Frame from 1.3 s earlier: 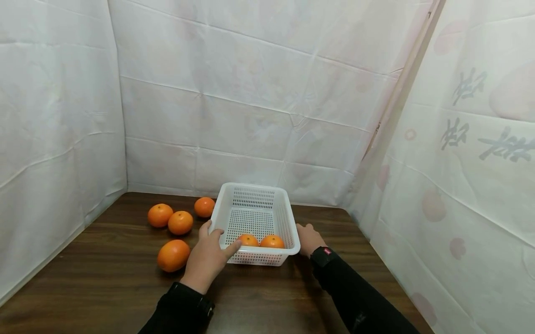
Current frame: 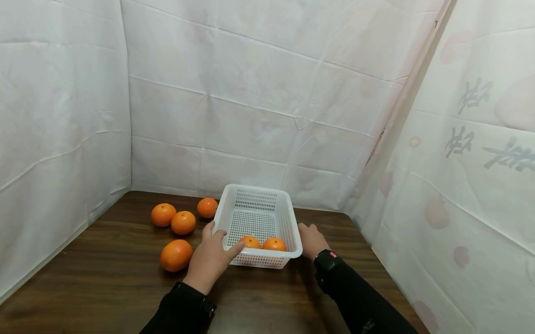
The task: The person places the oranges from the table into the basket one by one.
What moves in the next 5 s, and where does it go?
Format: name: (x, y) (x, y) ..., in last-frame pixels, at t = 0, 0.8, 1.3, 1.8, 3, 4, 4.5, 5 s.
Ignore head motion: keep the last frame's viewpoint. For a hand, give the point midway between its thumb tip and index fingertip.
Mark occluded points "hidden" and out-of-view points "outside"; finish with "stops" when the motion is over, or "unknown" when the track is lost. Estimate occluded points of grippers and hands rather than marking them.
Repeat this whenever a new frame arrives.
small orange: hidden (306, 230) (306, 229) (306, 227) (304, 220) (298, 218) (293, 216) (288, 218)
right hand: (292, 236) (296, 234) (298, 234) (298, 230) (297, 222) (290, 221) (284, 221) (278, 221)

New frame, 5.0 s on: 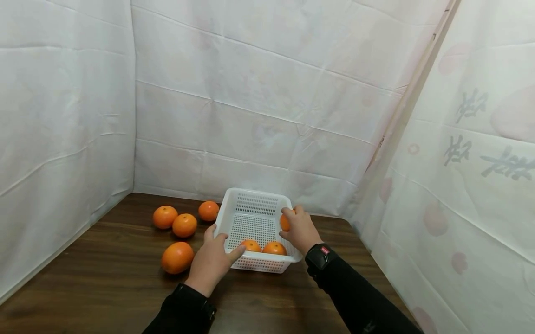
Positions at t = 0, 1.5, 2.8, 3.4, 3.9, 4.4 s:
small orange: (288, 222) (272, 231) (260, 233) (256, 233) (254, 235) (254, 237)
right hand: (279, 225) (261, 234) (248, 236) (244, 237) stops

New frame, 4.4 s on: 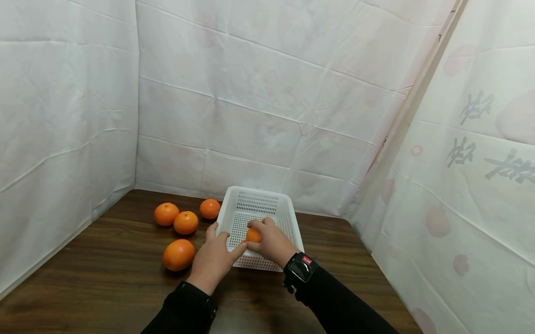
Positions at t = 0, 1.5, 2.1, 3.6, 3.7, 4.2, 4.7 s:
orange: hidden hidden (248, 243) (241, 245) (240, 245) stops

